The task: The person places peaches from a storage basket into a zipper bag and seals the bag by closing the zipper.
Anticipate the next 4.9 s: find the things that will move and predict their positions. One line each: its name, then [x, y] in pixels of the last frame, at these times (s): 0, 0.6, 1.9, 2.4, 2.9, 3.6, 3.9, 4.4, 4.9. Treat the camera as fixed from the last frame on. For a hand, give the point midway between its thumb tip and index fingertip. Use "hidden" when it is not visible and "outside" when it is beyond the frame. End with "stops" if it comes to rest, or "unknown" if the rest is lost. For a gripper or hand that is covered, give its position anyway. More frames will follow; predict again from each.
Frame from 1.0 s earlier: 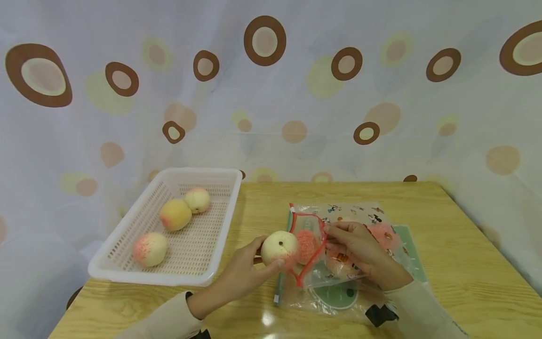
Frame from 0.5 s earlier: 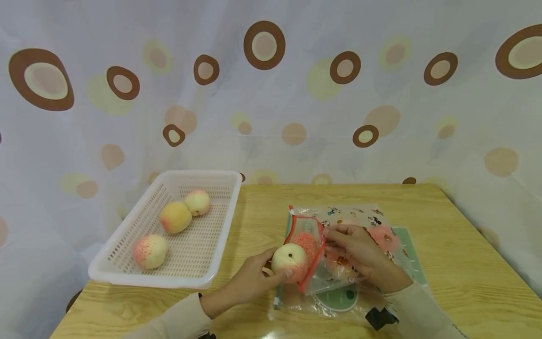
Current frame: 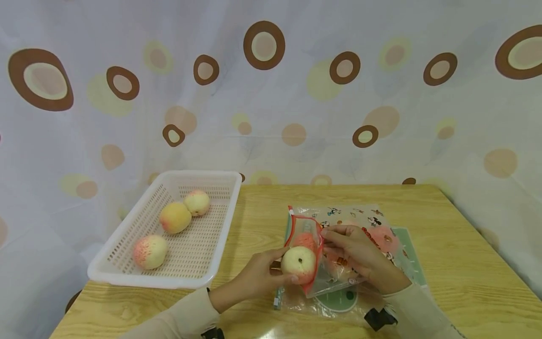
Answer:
pale yellow-pink peach: [299, 265] [311, 263] [327, 270] stops
left hand: [301, 259] [309, 260] [306, 253] [295, 223] [298, 219] [295, 217] stops
right hand: [325, 230] [325, 230] [320, 231] [316, 233] [309, 250] [310, 298] [311, 299] [311, 312] [302, 253]

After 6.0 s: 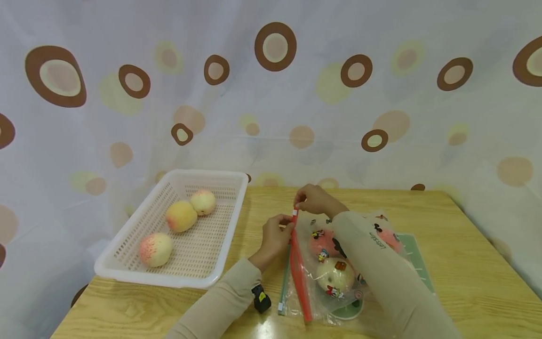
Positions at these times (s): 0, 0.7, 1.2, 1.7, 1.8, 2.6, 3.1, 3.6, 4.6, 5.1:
clear cartoon-print bag with red zipper: [353, 264] [352, 264] [353, 264] [354, 264] [354, 264] [354, 264] [354, 263] [355, 264] [366, 263] [365, 264]
left hand: [300, 219] [302, 211] [301, 219] [302, 239] [303, 242] [308, 272] [310, 290] [310, 304] [317, 303] [316, 303]
right hand: [301, 205] [301, 205] [303, 201] [304, 199] [306, 198] [309, 197] [311, 196] [316, 194] [381, 221] [428, 295]

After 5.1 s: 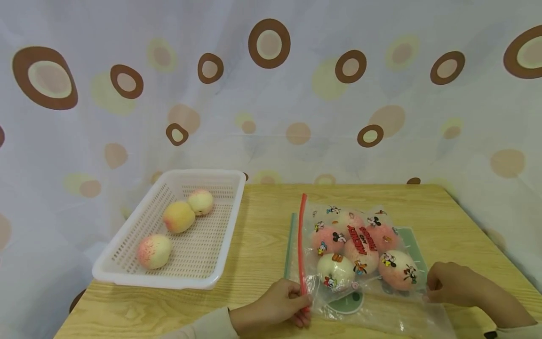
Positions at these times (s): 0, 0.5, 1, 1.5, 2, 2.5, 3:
left hand: [316, 299] [308, 294] [304, 276] [309, 202] [307, 201] [307, 205] [297, 206]

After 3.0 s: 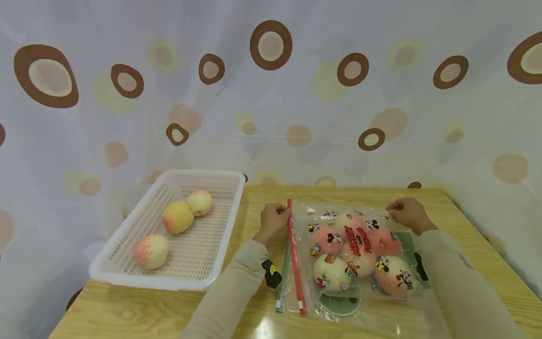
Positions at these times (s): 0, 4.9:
pale yellow-pink peach: [332, 274] [402, 211]
clear cartoon-print bag with red zipper: [361, 260] [446, 231]
left hand: [297, 209] [282, 234]

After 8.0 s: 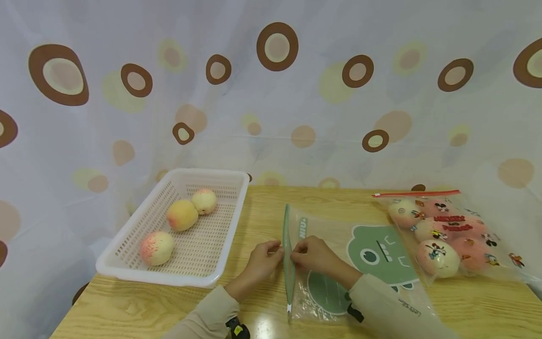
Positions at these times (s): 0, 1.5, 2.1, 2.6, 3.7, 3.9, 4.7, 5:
left hand: [288, 243] [287, 252] [291, 251] [292, 251] [271, 241] [250, 219] unknown
right hand: [298, 255] [366, 244] [364, 239] [327, 241] stops

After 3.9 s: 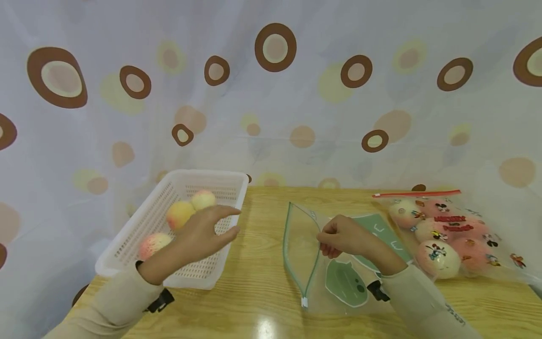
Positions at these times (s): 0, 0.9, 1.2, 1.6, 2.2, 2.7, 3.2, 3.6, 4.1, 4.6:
pale peach with red speckles: [155, 247] [155, 247] [157, 250] [156, 250] [156, 252] [162, 247] [192, 218] [233, 218] [284, 248] [298, 259]

